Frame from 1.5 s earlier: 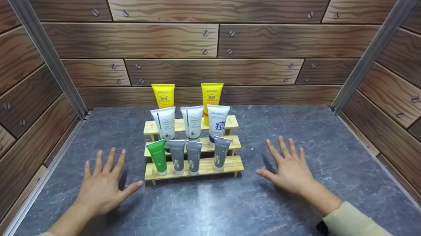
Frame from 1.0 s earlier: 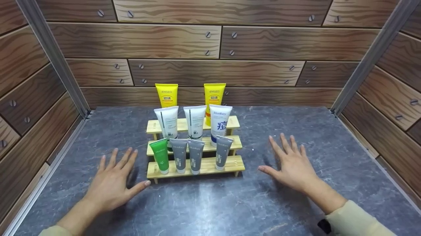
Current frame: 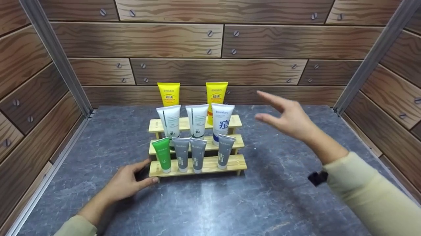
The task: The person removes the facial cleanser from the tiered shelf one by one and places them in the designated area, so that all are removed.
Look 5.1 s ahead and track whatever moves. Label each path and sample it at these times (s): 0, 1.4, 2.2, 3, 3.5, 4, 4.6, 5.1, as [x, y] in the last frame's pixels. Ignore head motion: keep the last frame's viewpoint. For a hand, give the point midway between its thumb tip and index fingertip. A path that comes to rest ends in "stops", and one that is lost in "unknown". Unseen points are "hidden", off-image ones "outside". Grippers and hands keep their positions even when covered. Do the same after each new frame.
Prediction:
yellow facial cleanser tube: [216, 102] [215, 102] [218, 99] [258, 91] [269, 103] [268, 115] [265, 125] [259, 129]
right hand: [260, 109] [223, 94] [226, 91] [265, 80] [277, 92] [276, 104] [272, 113] [267, 116]

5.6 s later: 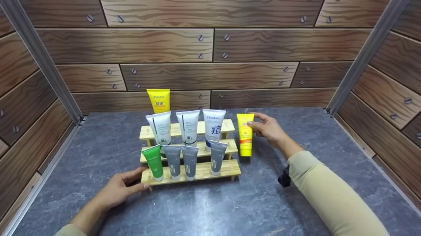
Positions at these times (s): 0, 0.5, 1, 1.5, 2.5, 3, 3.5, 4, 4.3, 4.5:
yellow facial cleanser tube: [245, 135] [243, 136] [241, 139] [241, 140] stops
right hand: [254, 121] [250, 123] [249, 125] [249, 127] [247, 131] [254, 124] [251, 105] [231, 82] [214, 76] [200, 75]

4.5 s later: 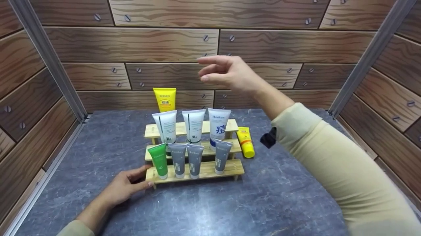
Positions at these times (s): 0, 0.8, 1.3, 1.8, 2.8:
yellow facial cleanser tube: [167, 108] [167, 108] [167, 108] [167, 108] [177, 99]
right hand: [207, 75] [176, 88] [170, 99] [171, 102] [182, 91]

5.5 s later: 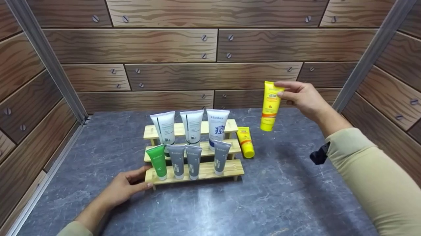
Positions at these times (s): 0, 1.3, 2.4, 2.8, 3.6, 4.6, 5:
yellow facial cleanser tube: hidden [268, 125] [263, 135] [260, 137] [259, 139] [259, 140] [260, 144]

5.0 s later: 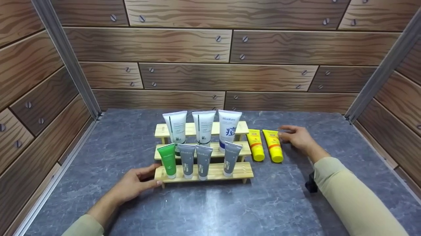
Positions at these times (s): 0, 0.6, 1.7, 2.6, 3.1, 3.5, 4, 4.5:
white and blue facial cleanser tube: [228, 129] [228, 129] [228, 129] [229, 129] [228, 129] [228, 129] [232, 126] [242, 121]
right hand: [283, 133] [279, 110] [242, 119] [233, 124] [233, 125] [233, 122] [236, 119] [248, 113]

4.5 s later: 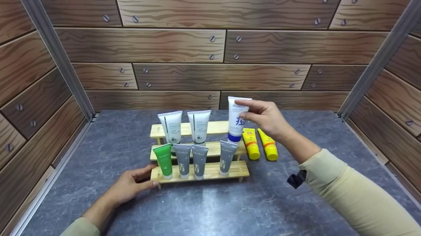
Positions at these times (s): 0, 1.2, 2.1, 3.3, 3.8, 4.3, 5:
white and blue facial cleanser tube: [237, 121] [271, 117] [292, 123] [296, 138] [293, 141] [288, 143] [286, 144]
right hand: [243, 112] [278, 105] [300, 111] [299, 124] [295, 127] [289, 129] [287, 131]

